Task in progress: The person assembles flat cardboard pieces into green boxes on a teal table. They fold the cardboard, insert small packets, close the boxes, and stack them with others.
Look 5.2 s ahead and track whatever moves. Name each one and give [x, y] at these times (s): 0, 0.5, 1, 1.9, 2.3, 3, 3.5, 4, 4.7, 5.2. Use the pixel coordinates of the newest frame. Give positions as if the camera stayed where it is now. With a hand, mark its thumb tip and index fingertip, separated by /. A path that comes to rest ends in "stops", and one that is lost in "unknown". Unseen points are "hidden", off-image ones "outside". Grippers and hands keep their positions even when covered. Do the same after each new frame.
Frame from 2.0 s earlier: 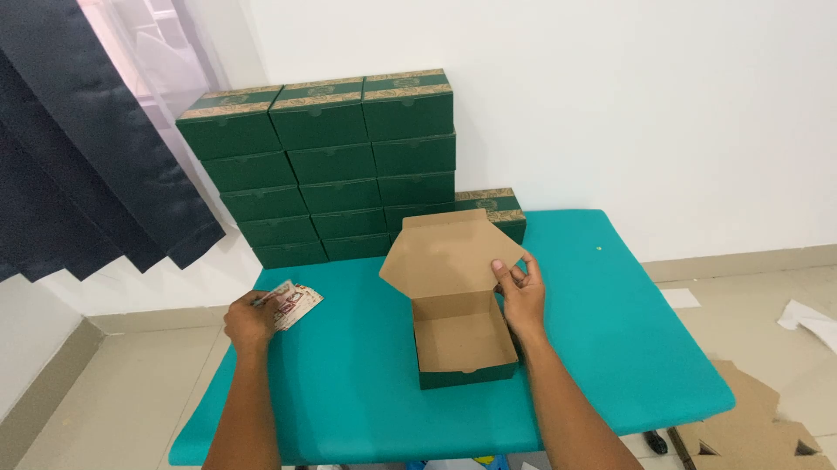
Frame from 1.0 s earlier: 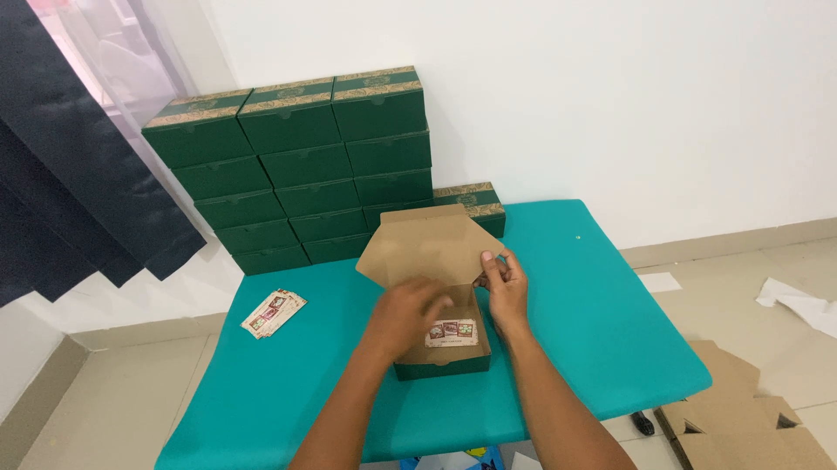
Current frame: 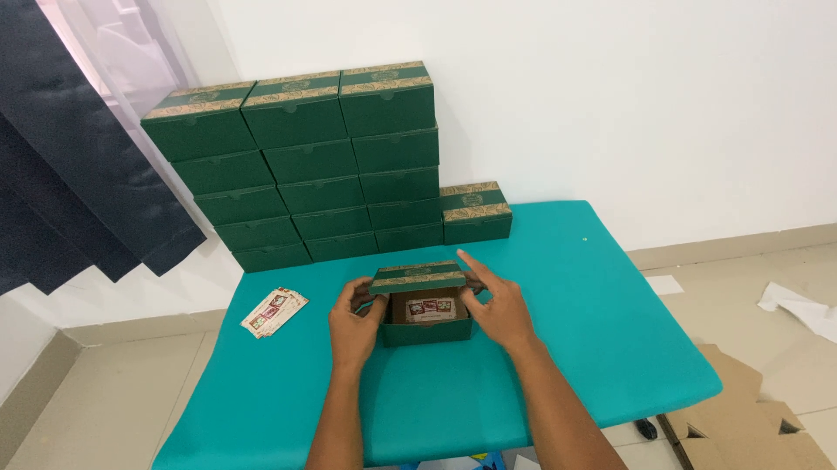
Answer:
green cardboard box with gold trim: [424, 303] [419, 298] [424, 291] [425, 284] [426, 282] [418, 277] [452, 262] [471, 185] stops
left hand: [384, 295]/[376, 279] [393, 309]/[382, 280] [401, 310]/[383, 281] [415, 313]/[413, 289] [416, 313]/[420, 294] [416, 308]/[419, 286] [453, 299]/[442, 266] [480, 239]/[481, 212] [759, 462]/[763, 411] outside
right hand: [470, 292]/[462, 259] [456, 306]/[456, 275] [449, 304]/[453, 271] [455, 292]/[451, 273] [454, 302]/[449, 281] [470, 334]/[466, 294] [493, 271]/[491, 256] [500, 177]/[505, 172] [783, 412]/[783, 403] outside

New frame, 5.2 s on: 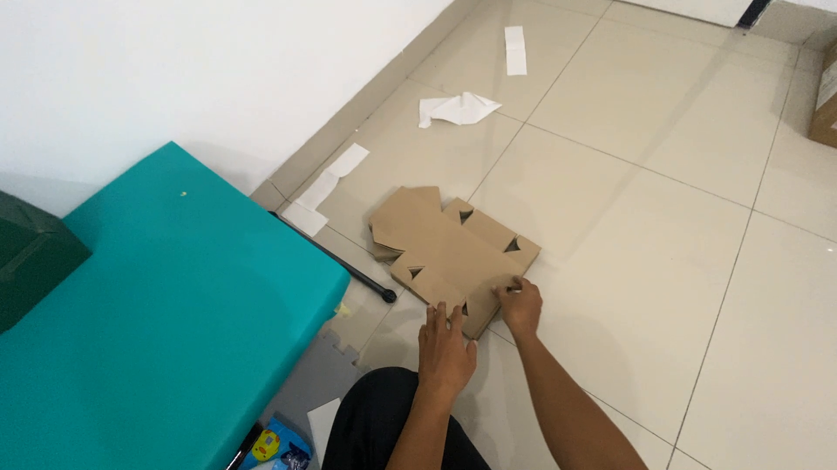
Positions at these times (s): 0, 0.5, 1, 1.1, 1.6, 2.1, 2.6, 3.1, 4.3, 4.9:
foldable green and brown cardboard box: [454, 255] [446, 252] [450, 251] [452, 251] [477, 238] [211, 171] [20, 443] outside outside outside
left hand: [472, 341]/[457, 308] [476, 350]/[458, 314] [477, 349]/[459, 315] [478, 350]/[459, 316] [508, 348]/[465, 288] [262, 320]/[189, 246] outside outside outside outside
right hand: [494, 286]/[514, 278] [483, 270]/[526, 233] [500, 269]/[535, 223] [501, 267]/[536, 223] [550, 198]/[550, 194] outside [143, 391]/[172, 338] outside/[96, 400] [120, 461]/[102, 469] outside

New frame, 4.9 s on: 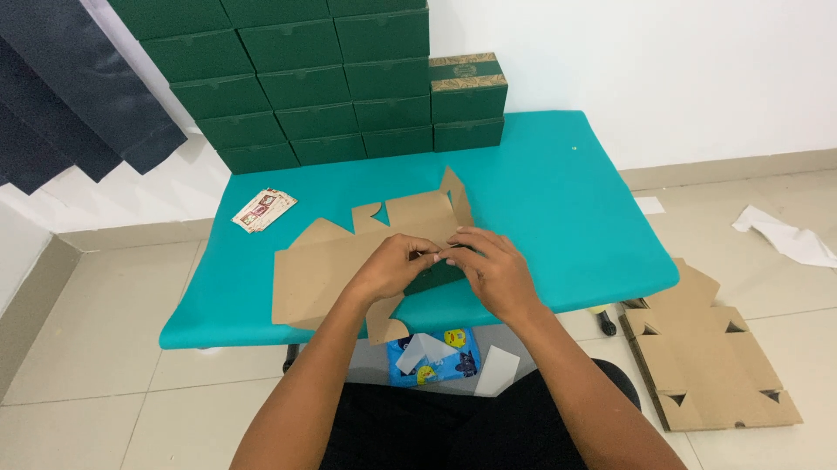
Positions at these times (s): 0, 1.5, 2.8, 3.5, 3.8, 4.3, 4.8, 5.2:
foldable green and brown cardboard box: [399, 242] [416, 231] [413, 233] [424, 229] [424, 229] [429, 225] [434, 226] [439, 224]
left hand: [438, 254]/[449, 258] [401, 258]/[411, 257] [359, 266]/[368, 265] [388, 252]/[394, 252] [398, 248]/[398, 254] [409, 253]/[404, 247] [412, 249]/[410, 241] [419, 250]/[421, 244]

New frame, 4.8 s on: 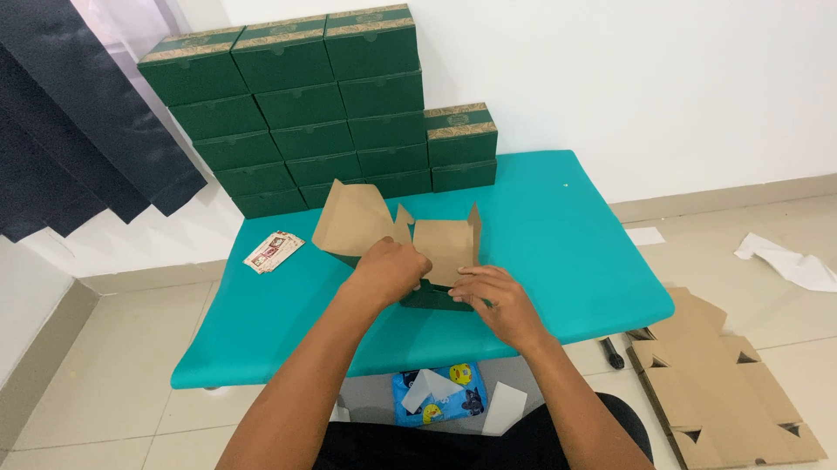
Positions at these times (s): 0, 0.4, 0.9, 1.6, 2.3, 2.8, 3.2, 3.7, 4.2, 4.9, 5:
foldable green and brown cardboard box: [434, 261] [439, 259] [443, 258] [442, 259] [453, 247] [438, 248] [428, 253] [417, 246] [424, 250] [416, 253] [414, 252]
left hand: [414, 283]/[413, 276] [421, 285]/[423, 279] [422, 273]/[425, 273] [417, 282]/[418, 285] [434, 291]/[449, 274] [409, 290]/[412, 266] [416, 300]/[414, 297] [383, 305]/[388, 303] [399, 281]/[395, 284] [405, 281]/[400, 285] [410, 283]/[403, 287]
right hand: [461, 294]/[451, 293] [458, 287]/[453, 288] [458, 287]/[454, 287] [459, 288]/[453, 285] [450, 289]/[450, 283] [479, 285]/[470, 282] [464, 328]/[450, 289] [450, 277]/[442, 278] [439, 264]/[435, 265] [427, 268]/[420, 274] [424, 270]/[416, 275]

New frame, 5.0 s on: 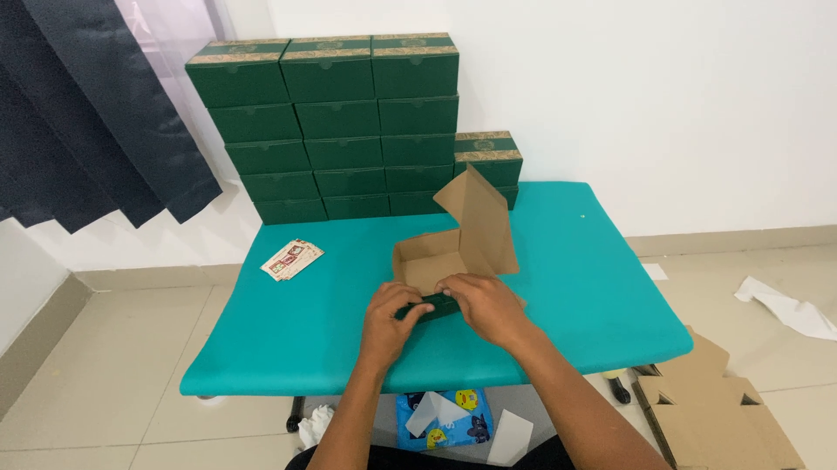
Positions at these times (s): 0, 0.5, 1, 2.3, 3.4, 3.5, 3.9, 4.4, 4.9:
foldable green and brown cardboard box: [439, 272] [442, 271] [445, 273] [438, 268] [421, 265] [421, 266] [420, 267] [427, 264] [428, 263]
small printed packet: [290, 258] [290, 258] [290, 258] [290, 258] [284, 258] [291, 259] [298, 232] [424, 268] [429, 285]
left hand: [433, 302]/[425, 306] [438, 300]/[437, 296] [429, 295]/[432, 291] [438, 298]/[436, 293] [280, 273]/[268, 255] [282, 269]/[275, 257] [290, 235]/[288, 230] [414, 262]/[413, 255] [406, 262]/[415, 257]
right hand: [449, 290]/[440, 294] [471, 298]/[447, 286] [537, 308]/[509, 307] [460, 303]/[444, 286] [449, 302]/[447, 263] [448, 303]/[446, 264] [446, 304]/[447, 264] [456, 302]/[457, 261] [458, 303]/[458, 264]

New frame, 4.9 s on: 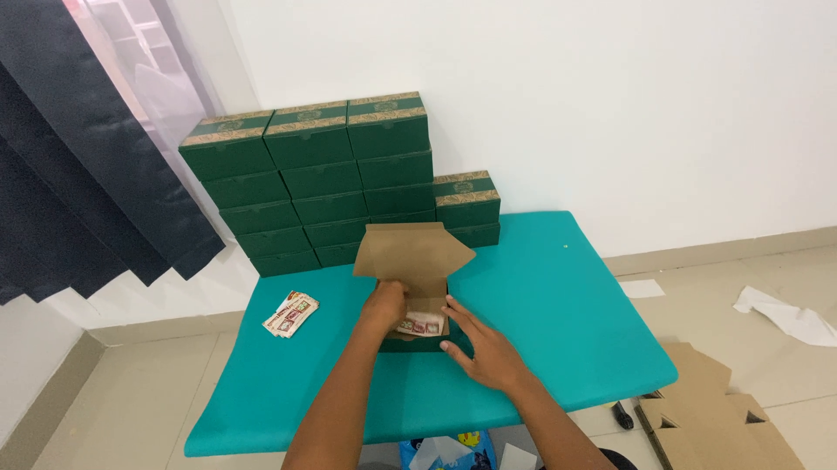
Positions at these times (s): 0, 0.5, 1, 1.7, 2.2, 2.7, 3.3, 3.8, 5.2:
foldable green and brown cardboard box: [413, 309] [412, 309] [416, 315] [417, 312] [418, 309] [418, 308] [414, 306] [455, 264] [510, 178]
left hand: [397, 304]/[406, 297] [365, 255]/[364, 248] [380, 318]/[377, 292] [389, 336]/[385, 305] [395, 333]/[391, 307] [388, 340]/[393, 316] [395, 345]/[379, 305] [437, 305]/[424, 272] [687, 378]/[684, 351]
right hand: [444, 346]/[442, 308] [451, 256]/[453, 247] [457, 310]/[448, 288] [450, 326]/[448, 297] [450, 323]/[448, 303] [454, 330]/[446, 306] [453, 347]/[448, 316] [489, 275]/[500, 257] [672, 385]/[675, 354]

